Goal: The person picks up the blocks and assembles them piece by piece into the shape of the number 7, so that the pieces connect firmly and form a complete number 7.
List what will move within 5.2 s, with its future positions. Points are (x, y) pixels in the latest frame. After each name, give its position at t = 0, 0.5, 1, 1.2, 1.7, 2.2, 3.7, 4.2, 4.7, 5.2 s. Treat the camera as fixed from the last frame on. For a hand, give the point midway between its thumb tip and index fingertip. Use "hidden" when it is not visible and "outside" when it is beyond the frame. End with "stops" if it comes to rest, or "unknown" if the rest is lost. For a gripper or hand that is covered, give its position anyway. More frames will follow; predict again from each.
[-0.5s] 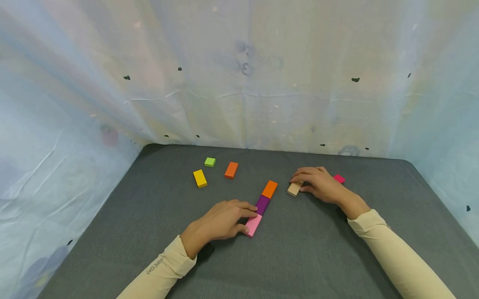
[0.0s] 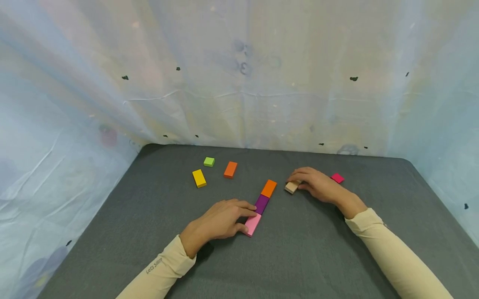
natural wood rectangular block: (293, 184) (296, 171) (296, 172) (292, 171) (286, 171) (280, 173) (275, 174) stops
right hand: (291, 185) (293, 173) (293, 174) (289, 173) (284, 172) (278, 174) (273, 175) stops

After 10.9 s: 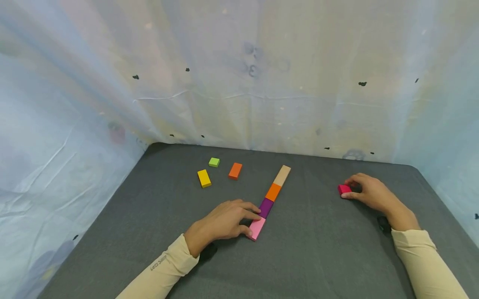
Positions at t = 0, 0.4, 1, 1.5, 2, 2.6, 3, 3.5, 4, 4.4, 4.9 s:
small red square block: (345, 190) (345, 189) (343, 180) (336, 177) (324, 175) (309, 171) (305, 168) (299, 166) (295, 164) (292, 162) (290, 162)
right hand: (341, 191) (342, 189) (340, 181) (333, 178) (321, 176) (305, 172) (301, 169) (295, 167) (290, 164) (288, 163) (287, 162)

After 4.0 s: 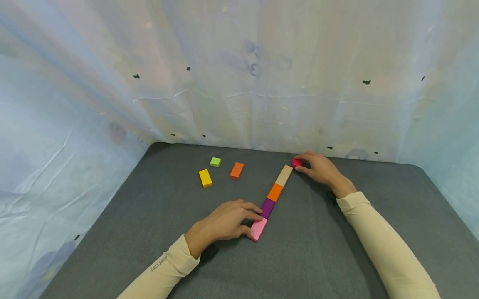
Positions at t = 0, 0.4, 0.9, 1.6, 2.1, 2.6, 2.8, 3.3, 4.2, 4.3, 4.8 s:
small red square block: (297, 164) (294, 162) (292, 162) (290, 163) (289, 162) (287, 163) stops
right hand: (293, 164) (290, 162) (289, 162) (287, 163) (286, 164) (283, 164) stops

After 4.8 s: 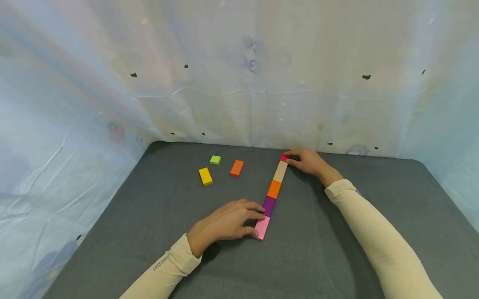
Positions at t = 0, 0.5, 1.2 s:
left hand: (260, 229) (259, 223) (241, 198)

